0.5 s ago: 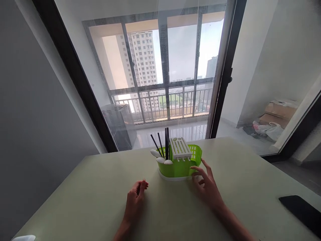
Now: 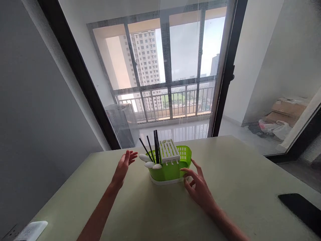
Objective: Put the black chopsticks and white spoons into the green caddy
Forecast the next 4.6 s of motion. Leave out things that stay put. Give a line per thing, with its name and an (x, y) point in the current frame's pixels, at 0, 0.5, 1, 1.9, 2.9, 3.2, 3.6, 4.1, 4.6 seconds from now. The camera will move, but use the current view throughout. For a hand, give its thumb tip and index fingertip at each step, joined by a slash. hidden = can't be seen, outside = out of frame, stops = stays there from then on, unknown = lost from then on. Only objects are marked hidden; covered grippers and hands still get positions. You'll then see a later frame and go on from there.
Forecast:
bunch of black chopsticks: (154, 147) (156, 147) (152, 145) (113, 162) (93, 234) (99, 234) stops
single black chopstick: hidden hidden hidden hidden hidden (77, 239) (78, 215) (74, 192) (85, 232)
left hand: (129, 150)/(135, 152) (160, 137)/(159, 139) (155, 135)/(153, 137) (101, 157)/(102, 155) (113, 196)/(105, 202) (113, 198)/(102, 204) (104, 179)/(96, 187) (64, 187)/(72, 187) outside/(83, 238)
right hand: (185, 179)/(181, 172) (187, 180)/(181, 171) (187, 179)/(182, 170) (188, 181)/(183, 173) stops

